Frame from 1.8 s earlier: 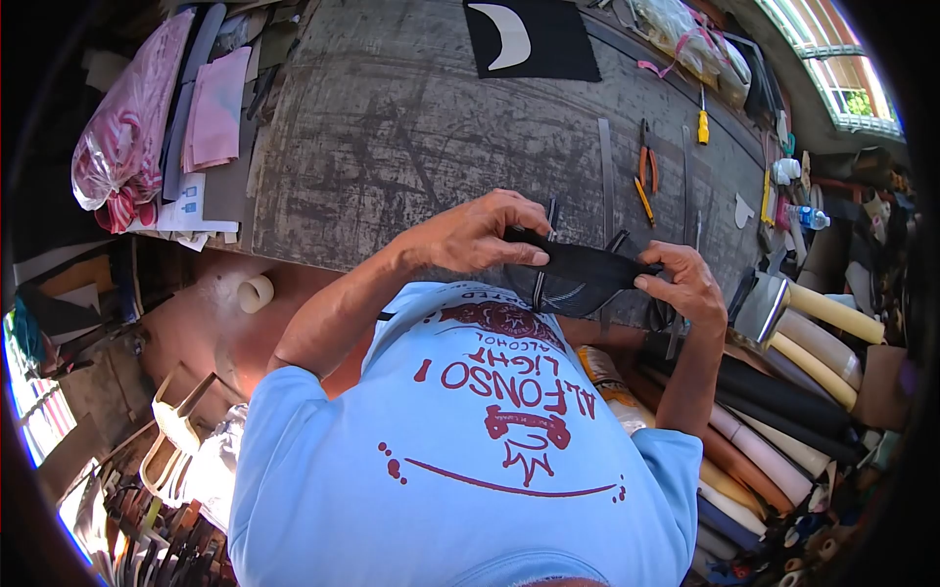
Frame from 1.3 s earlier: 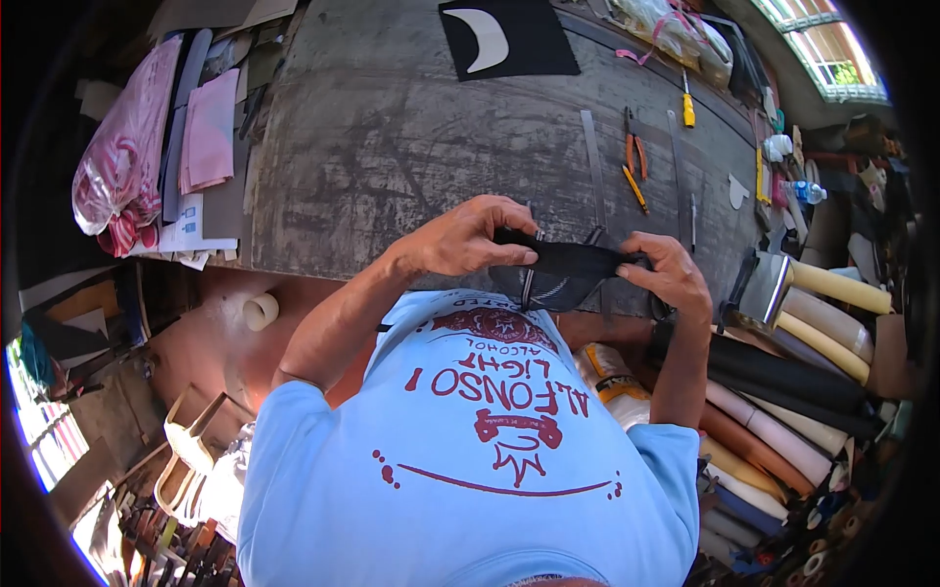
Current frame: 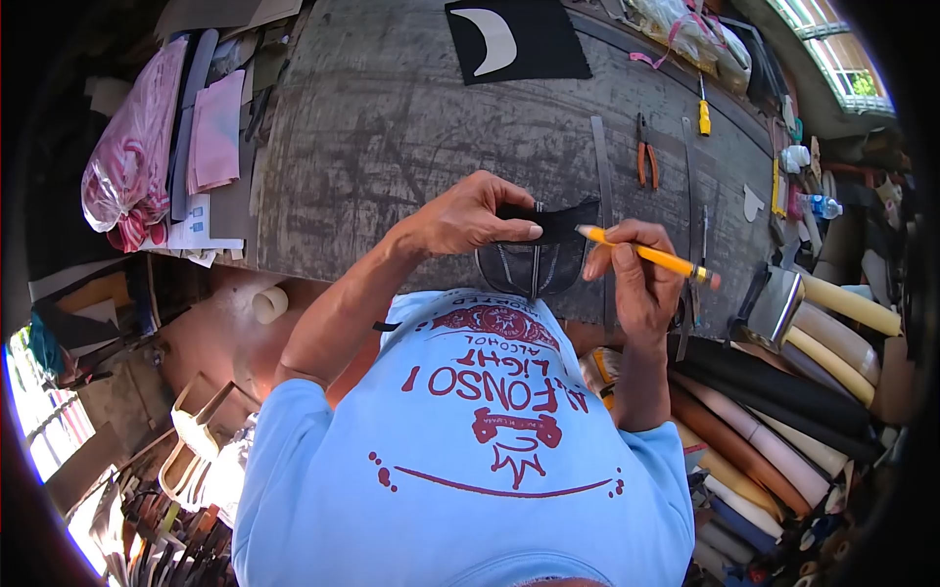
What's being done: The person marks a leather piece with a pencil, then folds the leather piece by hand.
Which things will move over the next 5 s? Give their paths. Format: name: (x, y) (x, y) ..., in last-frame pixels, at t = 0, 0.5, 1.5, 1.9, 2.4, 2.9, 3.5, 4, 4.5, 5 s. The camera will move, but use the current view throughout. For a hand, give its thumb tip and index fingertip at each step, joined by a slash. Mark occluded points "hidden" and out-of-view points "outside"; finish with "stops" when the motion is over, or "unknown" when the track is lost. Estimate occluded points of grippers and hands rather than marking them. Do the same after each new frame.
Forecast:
black leather piece with piping: (543, 247) (528, 266) (526, 261) (528, 258) (538, 250) (535, 255) (544, 272) (538, 280) (524, 302) (516, 303)
yellow pencil: (648, 254) (600, 278) (590, 276) (587, 267) (621, 236) (599, 220) stops
left hand: (541, 235)/(536, 237) (536, 252)/(543, 244) (536, 247)/(549, 234) (539, 244)/(550, 233) (539, 240)/(548, 230) (537, 250)/(532, 213) (525, 278)/(535, 245) (510, 274)/(524, 249) (504, 296)/(504, 284) (517, 299)/(520, 282)
right hand: (617, 253)/(610, 229) (560, 254)/(563, 239) (555, 249)/(554, 230) (554, 244)/(553, 225) (587, 214)/(588, 201) (622, 182)/(632, 165) (561, 269)/(564, 253) (567, 282)/(572, 269) (564, 305)/(567, 294) (527, 301)/(532, 283)

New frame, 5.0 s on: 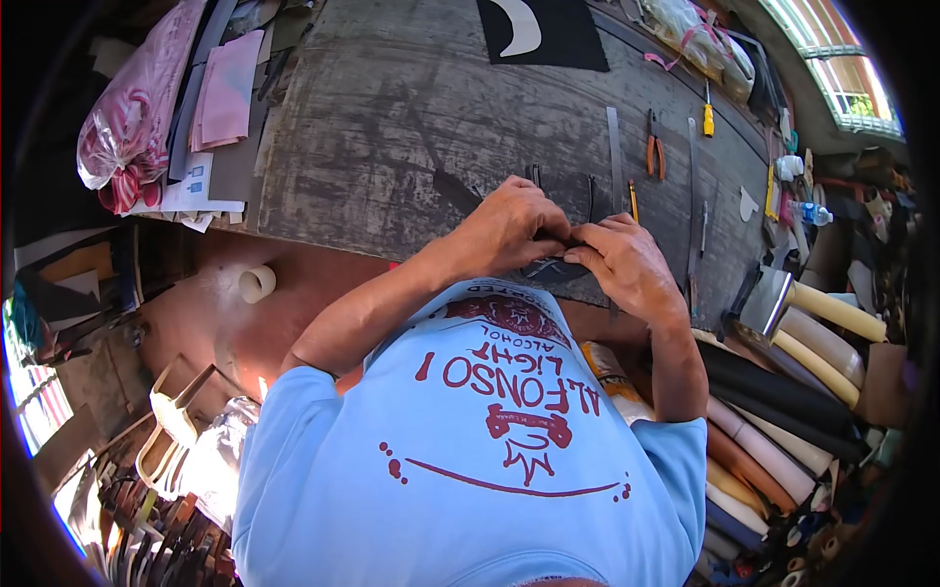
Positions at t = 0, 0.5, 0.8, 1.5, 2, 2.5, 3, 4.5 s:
black leather piece with piping: (558, 258) (556, 238) (556, 235) (559, 234) (547, 216) (534, 227) (540, 228) (541, 215)
left hand: (559, 255)/(563, 237) (527, 232)/(534, 204) (526, 229)/(533, 209) (535, 233)/(543, 220) (534, 205)/(541, 178) (513, 214)/(536, 185) (523, 204)/(529, 189) (529, 190)/(537, 180)
right hand: (570, 256)/(573, 240) (588, 253)/(592, 235) (591, 249)/(596, 234) (585, 249)/(585, 217) (564, 220)/(564, 206) (563, 234)/(562, 218) (570, 240)/(566, 223) (575, 231)/(577, 217)

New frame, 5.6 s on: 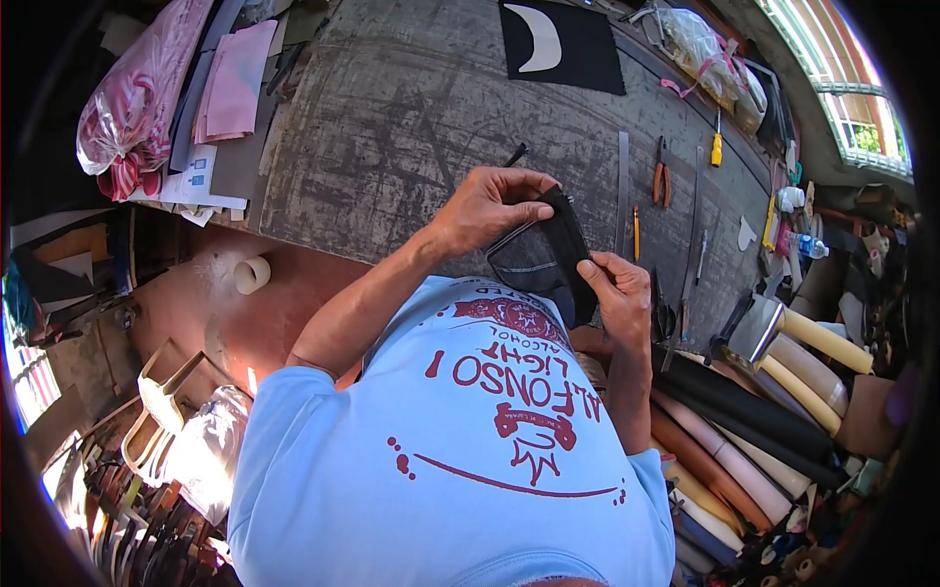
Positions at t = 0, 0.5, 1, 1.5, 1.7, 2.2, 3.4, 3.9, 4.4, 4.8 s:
left hand: (551, 217)/(557, 193) (554, 220)/(556, 212) (555, 218)/(560, 211) (547, 237)/(556, 187) (545, 227)/(554, 192) (544, 198)/(553, 196) (546, 198)/(553, 199) (543, 199)/(551, 199) (548, 206)/(552, 200) (559, 233)/(562, 230)

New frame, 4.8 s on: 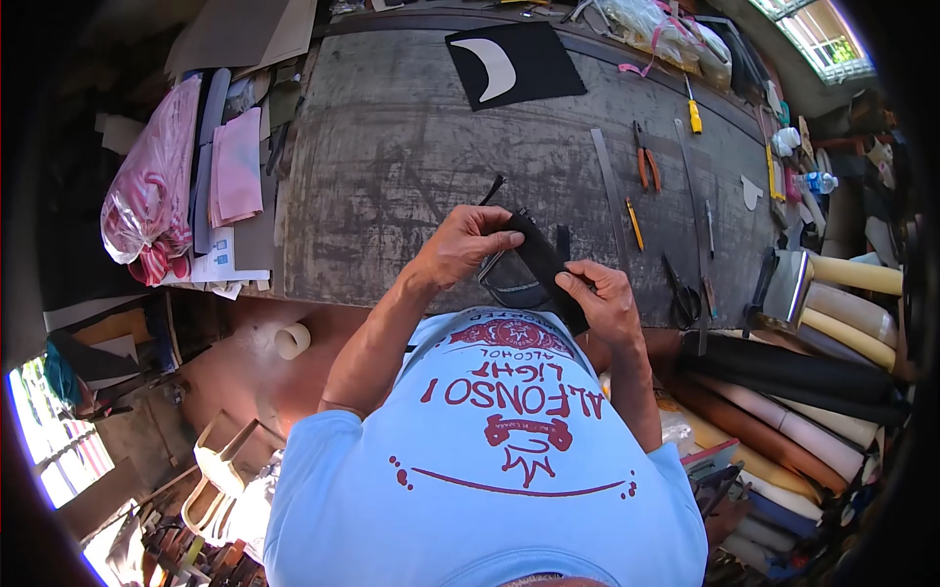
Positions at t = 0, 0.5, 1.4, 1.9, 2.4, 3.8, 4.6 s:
black leather piece with piping: (530, 269) (543, 288) (544, 263) (538, 249) (534, 257) stops
left hand: (522, 238)/(527, 235) (539, 256)/(545, 254) (537, 221)/(540, 212) (540, 211)/(536, 197) (538, 220)/(545, 209) (543, 228)/(555, 212) (530, 227)/(552, 217)
right hand: (561, 278)/(560, 273) (570, 300)/(568, 291) (571, 289)/(569, 278) (556, 272)/(560, 255) (541, 239)/(561, 212) (555, 208)/(552, 187) (559, 208)/(552, 200)

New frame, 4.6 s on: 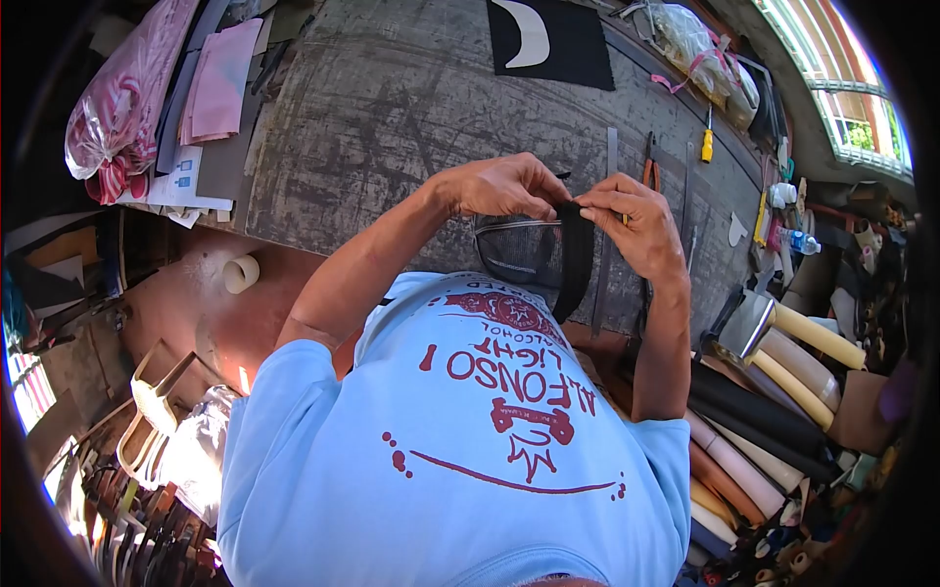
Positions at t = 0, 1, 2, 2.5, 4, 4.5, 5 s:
black leather piece with piping: (546, 251) (546, 250) (547, 249) (553, 250) (559, 255) (559, 254) (571, 253)
left hand: (552, 222)/(574, 217) (564, 210)/(570, 213) (558, 216)/(569, 213) (572, 218)/(577, 212) (565, 221)/(571, 211) (571, 220)/(575, 208) (581, 229)/(587, 193)
right hand: (587, 212)/(582, 201) (580, 215)/(579, 203) (595, 219)/(579, 206) (596, 213)/(593, 191) (577, 246)/(590, 227) (581, 237)/(592, 215) (600, 216)/(605, 207)

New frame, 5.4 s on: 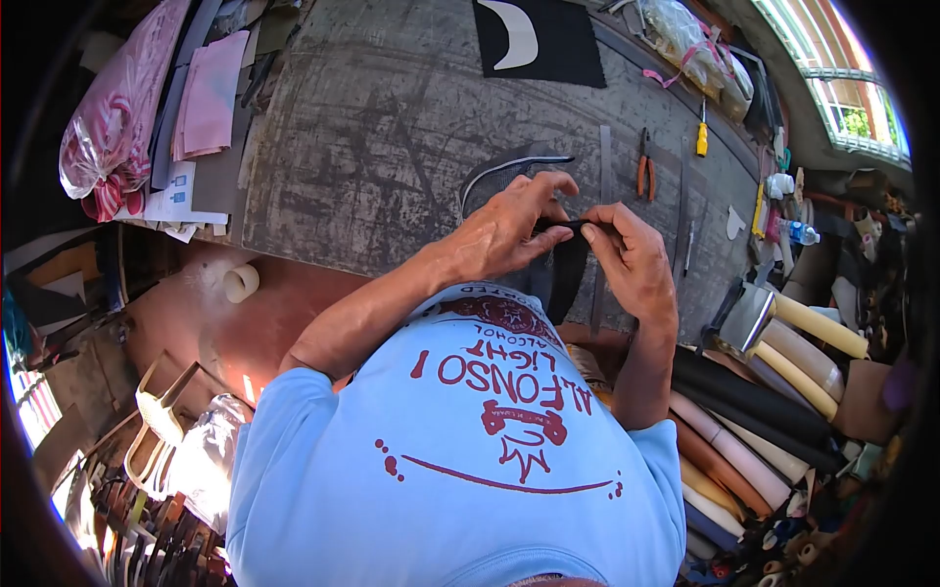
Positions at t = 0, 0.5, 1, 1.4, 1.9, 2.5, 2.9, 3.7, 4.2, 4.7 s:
black leather piece with piping: (555, 261) (564, 262) (550, 192) (532, 159) (554, 157) (537, 239) (543, 261) (538, 287) (544, 291) (558, 266)
left hand: (565, 238)/(571, 185) (571, 224)/(574, 181) (559, 210)/(554, 197) (561, 222)/(574, 208) (572, 230)/(605, 215) (558, 235)/(570, 208) (563, 251)/(573, 226) (576, 258)/(577, 246) (586, 257)/(591, 244) (604, 231)/(601, 217)
right hand: (586, 232)/(590, 222) (600, 233)/(603, 223) (586, 213)/(591, 203) (585, 196)/(585, 188) (606, 203)/(601, 187) (580, 225)/(576, 211) (590, 238)/(594, 234) (589, 247)/(585, 237) (596, 246)/(596, 238) (610, 218)/(609, 213)

